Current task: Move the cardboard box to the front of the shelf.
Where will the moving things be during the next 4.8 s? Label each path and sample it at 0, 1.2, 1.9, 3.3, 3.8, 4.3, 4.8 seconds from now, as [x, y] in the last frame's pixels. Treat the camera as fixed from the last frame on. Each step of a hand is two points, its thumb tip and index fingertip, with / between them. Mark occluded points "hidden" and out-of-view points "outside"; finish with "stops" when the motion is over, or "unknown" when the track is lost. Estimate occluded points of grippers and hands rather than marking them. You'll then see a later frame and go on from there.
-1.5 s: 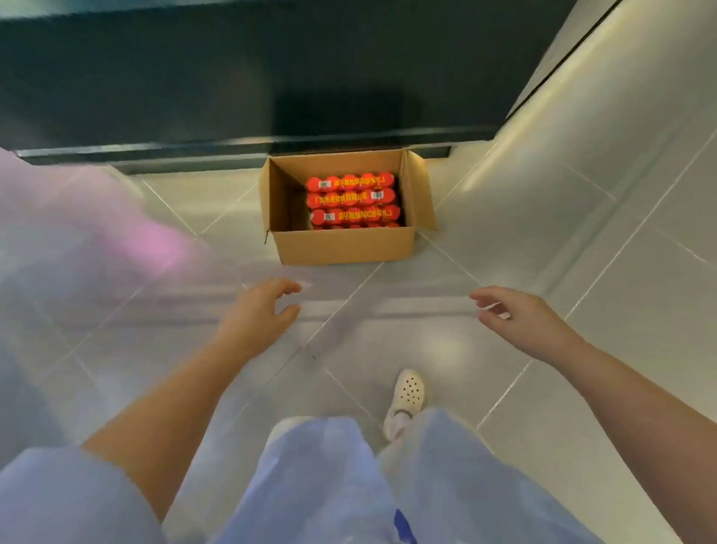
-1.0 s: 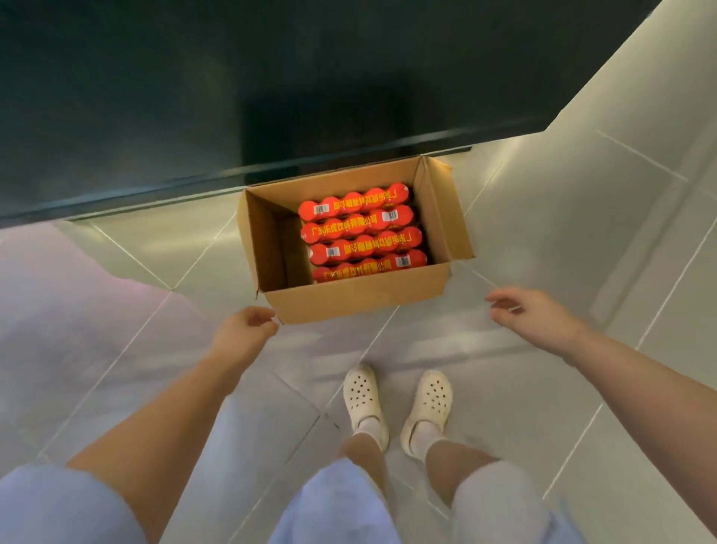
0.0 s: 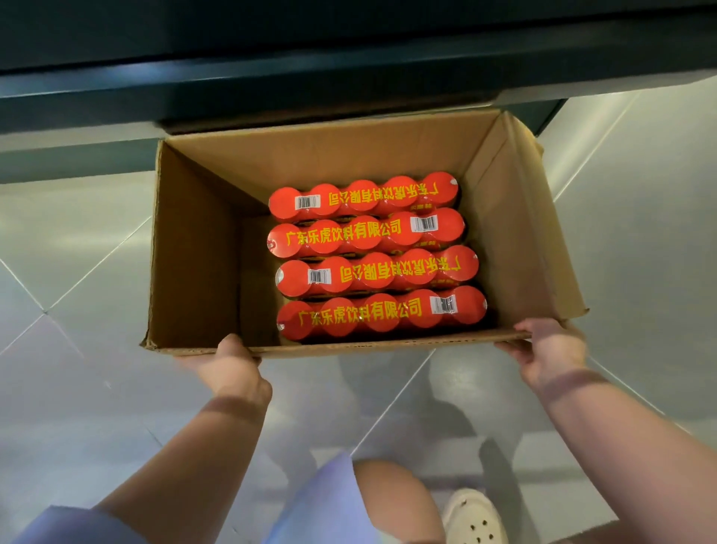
open cardboard box: [358, 238] [487, 318] hidden hidden hidden hidden outside
red shrink-wrapped row of cans: [363, 196] [544, 272] hidden hidden hidden hidden hidden
red shrink-wrapped row of cans: [365, 233] [520, 312] hidden hidden hidden hidden outside
red shrink-wrapped row of cans: [376, 271] [518, 361] hidden hidden hidden hidden outside
left hand: [238, 342]/[229, 340] [266, 387]/[283, 368] unknown
right hand: [513, 327]/[519, 313] outside unknown

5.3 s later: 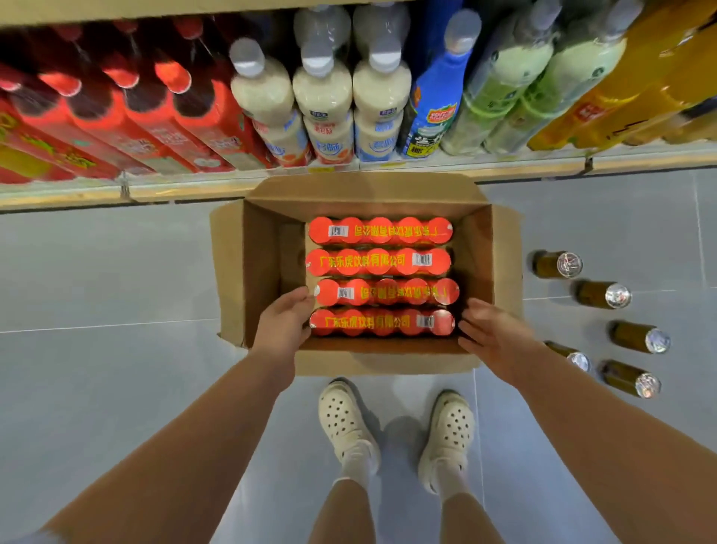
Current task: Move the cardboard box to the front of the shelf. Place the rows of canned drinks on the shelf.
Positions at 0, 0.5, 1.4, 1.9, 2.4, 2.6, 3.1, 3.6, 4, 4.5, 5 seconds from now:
red shrink-wrapped row of cans: [381, 231] [381, 231] [380, 229] [381, 233] [403, 246] [424, 234] hidden hidden hidden hidden hidden
left hand: [313, 299]/[309, 291] [304, 287]/[315, 276] [328, 246]/[312, 217] [330, 247]/[309, 225] [322, 265]/[283, 229] [297, 262]/[250, 201] unknown
right hand: [464, 313]/[459, 301] [478, 300]/[463, 290] [425, 243]/[451, 220] [424, 244]/[449, 227] [472, 259]/[508, 224] [534, 260]/[585, 206] unknown

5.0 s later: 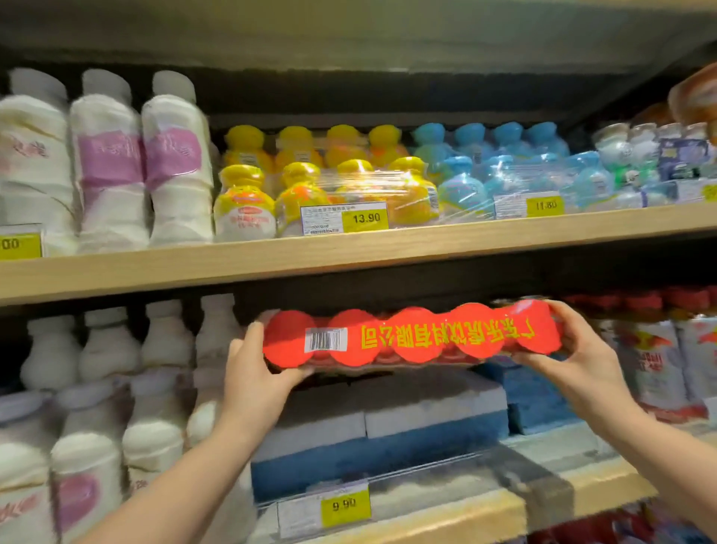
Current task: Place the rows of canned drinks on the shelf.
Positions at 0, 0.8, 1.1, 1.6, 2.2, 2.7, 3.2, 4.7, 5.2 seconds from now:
red shrink-wrapped row of cans: [412, 337] [379, 349] [372, 352] [368, 363] [364, 365] [369, 360] [354, 343] stops
left hand: [321, 370]/[287, 323] [308, 346]/[283, 311] [303, 340]/[281, 317] [298, 344]/[272, 324] [304, 355]/[270, 339] [318, 360]/[293, 338] [415, 454]/[395, 403] unknown
right hand: [513, 356]/[524, 302] [450, 328]/[460, 299] [439, 321]/[453, 294] [431, 325]/[441, 304] [434, 336]/[450, 313] [447, 334]/[461, 314] [529, 402]/[513, 376] outside outside

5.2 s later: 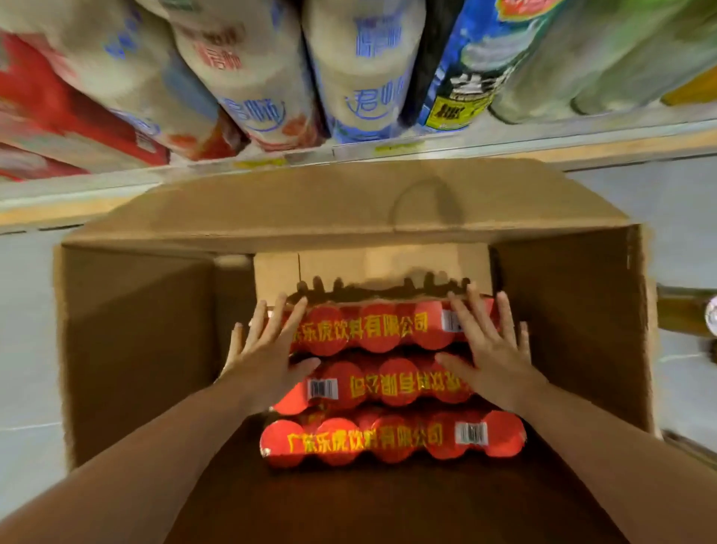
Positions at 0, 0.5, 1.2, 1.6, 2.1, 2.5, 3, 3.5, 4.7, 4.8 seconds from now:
red shrink-wrapped row of cans: [381, 326] [381, 301] hidden hidden hidden hidden hidden hidden hidden hidden
left hand: [320, 351]/[300, 288] [283, 329]/[292, 263] unknown
right hand: [431, 351]/[456, 286] [470, 321]/[455, 257] unknown

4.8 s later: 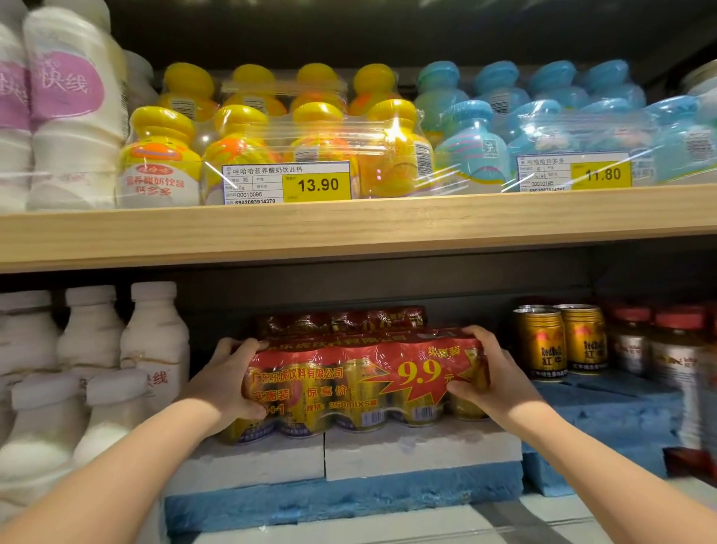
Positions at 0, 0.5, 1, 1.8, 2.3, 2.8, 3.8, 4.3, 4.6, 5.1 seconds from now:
left hand: [271, 407]/[267, 340] [261, 414]/[260, 345] [258, 413]/[244, 327] outside unknown
right hand: [442, 385]/[455, 327] [446, 389]/[460, 333] [459, 400]/[480, 319] outside unknown

